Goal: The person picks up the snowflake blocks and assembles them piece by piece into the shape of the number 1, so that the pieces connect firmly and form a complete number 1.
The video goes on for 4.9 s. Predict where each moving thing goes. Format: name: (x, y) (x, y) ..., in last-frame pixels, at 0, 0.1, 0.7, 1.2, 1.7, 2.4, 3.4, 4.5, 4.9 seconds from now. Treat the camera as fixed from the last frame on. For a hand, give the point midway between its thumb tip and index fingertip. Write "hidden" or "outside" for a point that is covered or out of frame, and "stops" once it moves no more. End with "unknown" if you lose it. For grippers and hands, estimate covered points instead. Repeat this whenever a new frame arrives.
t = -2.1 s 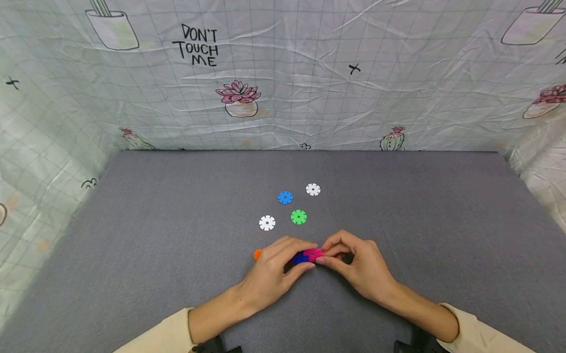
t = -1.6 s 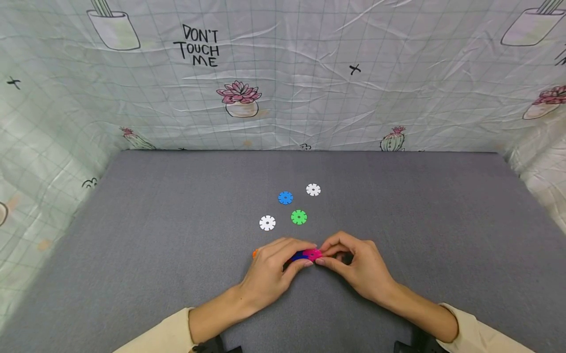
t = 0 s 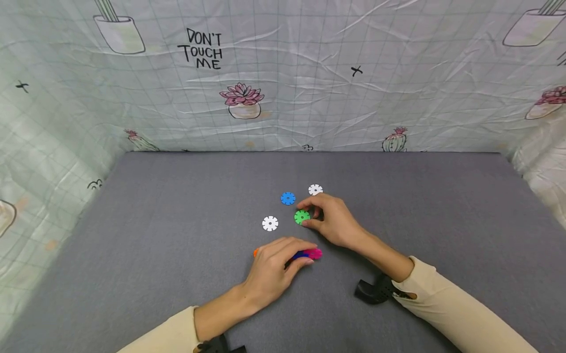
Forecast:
multicolored snowflake block chain: (291, 255) (291, 255) (290, 255) (289, 253) (288, 252) (285, 251) (285, 253) (279, 253) (279, 255)
green snowflake block: (302, 218) (303, 217) (304, 216) (311, 217) (323, 233) (325, 244) (323, 248) (318, 252) (317, 253)
right hand: (298, 217) (298, 216) (298, 217) (306, 217) (320, 232) (321, 244) (320, 252) (316, 257) (314, 259)

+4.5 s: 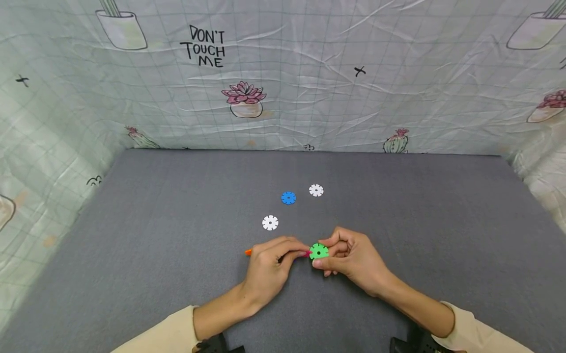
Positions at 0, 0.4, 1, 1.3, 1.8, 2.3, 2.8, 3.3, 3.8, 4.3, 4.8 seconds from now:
white snowflake block: (271, 223) (271, 223) (271, 223) (271, 223) (271, 223) (271, 223) (271, 223) (271, 223) (269, 223) (273, 220) (289, 210)
left hand: (306, 251) (306, 253) (304, 251) (307, 254) (312, 261) stops
right hand: (317, 258) (315, 259) (314, 252) (316, 247) (316, 247) (322, 239) (308, 215) (278, 213) (267, 223) (268, 221) (285, 208)

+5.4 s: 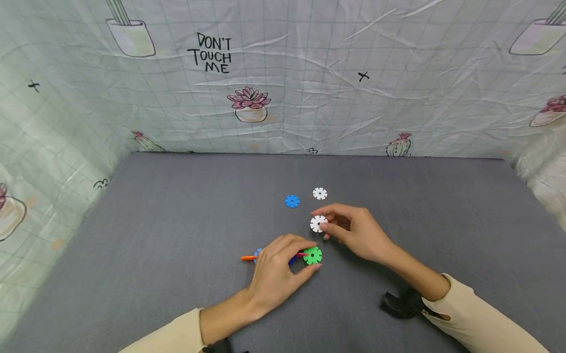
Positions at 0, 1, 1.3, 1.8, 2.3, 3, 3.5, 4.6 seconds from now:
white snowflake block: (318, 224) (332, 253) (331, 254) (331, 254) (330, 253) (329, 253) stops
right hand: (316, 222) (334, 255) (333, 256) (333, 257) (330, 256) (327, 257) (326, 262) (327, 254)

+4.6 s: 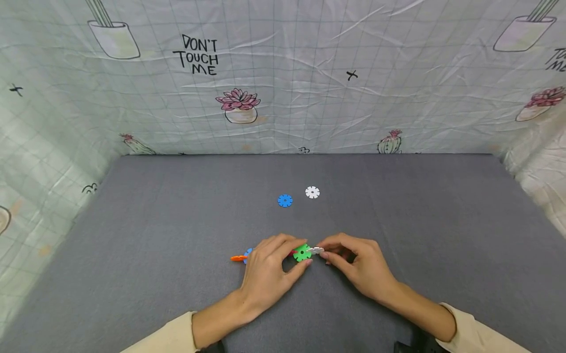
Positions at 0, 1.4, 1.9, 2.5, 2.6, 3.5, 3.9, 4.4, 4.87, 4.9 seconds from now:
blue snowflake block: (285, 201) (285, 201) (285, 201) (285, 201) (285, 201) (288, 204) (306, 211) (319, 237) (324, 247) (324, 247)
right hand: (319, 254) (317, 255) (316, 225) (286, 198) (284, 198) (284, 203) (303, 208) (316, 234) (323, 245) (322, 245)

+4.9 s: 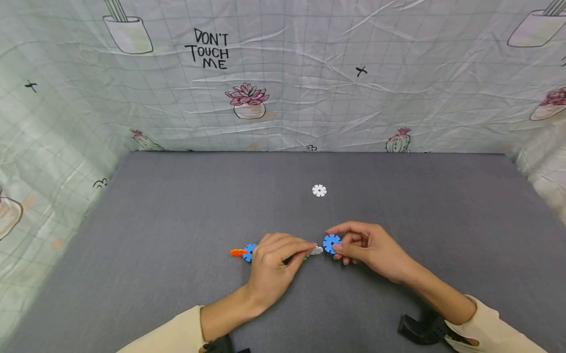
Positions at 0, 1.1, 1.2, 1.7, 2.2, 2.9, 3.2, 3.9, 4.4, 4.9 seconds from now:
green snowflake block: (306, 257) (303, 257) (302, 257) (299, 259) (299, 255) stops
blue snowflake block: (332, 243) (326, 249) (325, 250) (322, 254) (320, 250) stops
right hand: (330, 241) (324, 249) (324, 250) (320, 253) (320, 250) (321, 245) (321, 245) (326, 235) (331, 198) (319, 187)

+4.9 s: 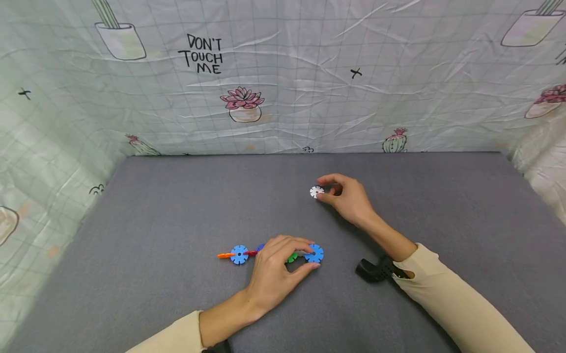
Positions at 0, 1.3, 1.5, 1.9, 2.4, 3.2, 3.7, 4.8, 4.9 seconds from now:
white snowflake block: (317, 192) (317, 193) (317, 194) (322, 201) (331, 224) (330, 249) (327, 252) (326, 257) (326, 256)
right hand: (316, 188) (314, 191) (314, 192) (320, 199) (331, 223) (333, 248) (327, 253) (325, 258) (325, 258)

